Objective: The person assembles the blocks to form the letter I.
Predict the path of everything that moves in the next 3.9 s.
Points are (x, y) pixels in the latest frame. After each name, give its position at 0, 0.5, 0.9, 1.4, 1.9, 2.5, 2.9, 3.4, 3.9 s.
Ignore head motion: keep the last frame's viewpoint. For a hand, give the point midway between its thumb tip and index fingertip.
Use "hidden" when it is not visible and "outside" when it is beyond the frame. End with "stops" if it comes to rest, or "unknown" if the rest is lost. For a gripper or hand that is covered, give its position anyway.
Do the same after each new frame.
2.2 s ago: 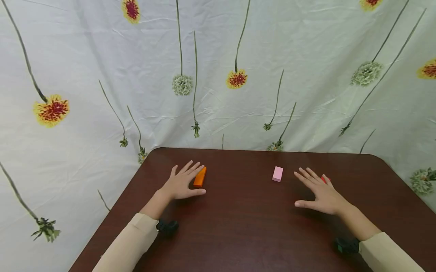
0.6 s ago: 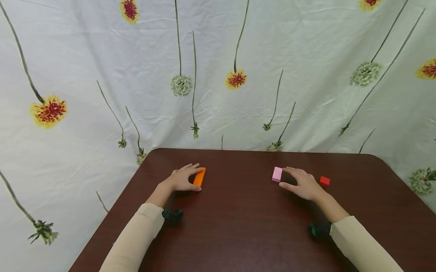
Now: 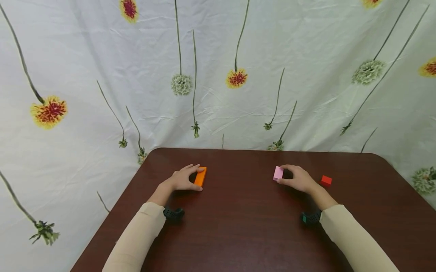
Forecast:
long orange block: (200, 178) (200, 177) (200, 177) (200, 177) (200, 175) (205, 175) (209, 173) (215, 177) (220, 178)
left hand: (195, 177) (195, 178) (195, 178) (195, 178) (195, 176) (200, 175) (205, 174) (210, 177) (216, 179)

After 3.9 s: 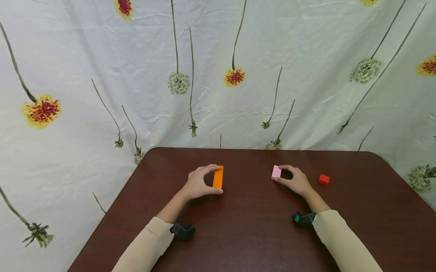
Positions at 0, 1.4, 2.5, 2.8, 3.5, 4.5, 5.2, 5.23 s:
long orange block: (218, 178) (236, 184) (248, 193) (249, 193) hidden (249, 196) stops
left hand: (213, 178) (231, 185) (244, 195) (244, 194) unknown

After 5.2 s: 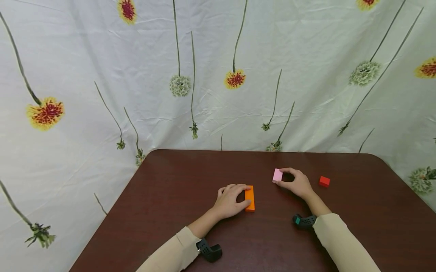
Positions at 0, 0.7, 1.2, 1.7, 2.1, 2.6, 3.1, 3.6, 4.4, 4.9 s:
pink block: (277, 176) (278, 176) (278, 177) (277, 180) (274, 183) (270, 191) (263, 200) (261, 206) (252, 220) (251, 223)
right hand: (270, 176) (271, 175) (270, 177) (269, 180) (267, 183) (262, 191) (256, 200) (253, 206) (244, 219) (243, 222)

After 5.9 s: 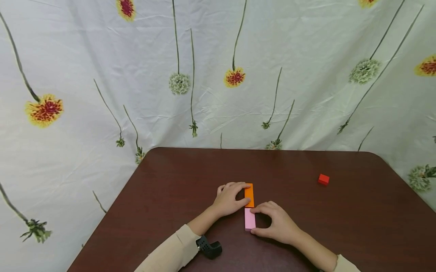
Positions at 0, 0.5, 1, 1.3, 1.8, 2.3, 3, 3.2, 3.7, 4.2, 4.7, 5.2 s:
left hand: (242, 192) (242, 191) (242, 192) (242, 192) (242, 192) (242, 192) (241, 200) stops

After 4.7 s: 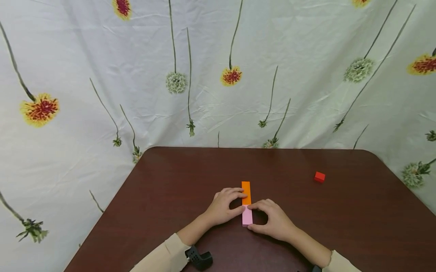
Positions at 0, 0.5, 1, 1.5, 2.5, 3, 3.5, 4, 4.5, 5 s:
right hand: (239, 216) (238, 217) (241, 214) (248, 204) (276, 185) (292, 177) (304, 172) (309, 173) (308, 176) (309, 177)

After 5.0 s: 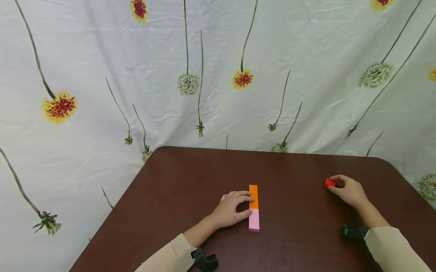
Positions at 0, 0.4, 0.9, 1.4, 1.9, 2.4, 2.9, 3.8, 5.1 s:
small red block: (330, 183) (327, 181) (321, 177) (314, 174) (305, 172) (298, 172) (287, 172) (272, 173) (257, 176)
right hand: (319, 183) (316, 180) (310, 176) (303, 173) (295, 171) (287, 171) (277, 172) (263, 173) (248, 175)

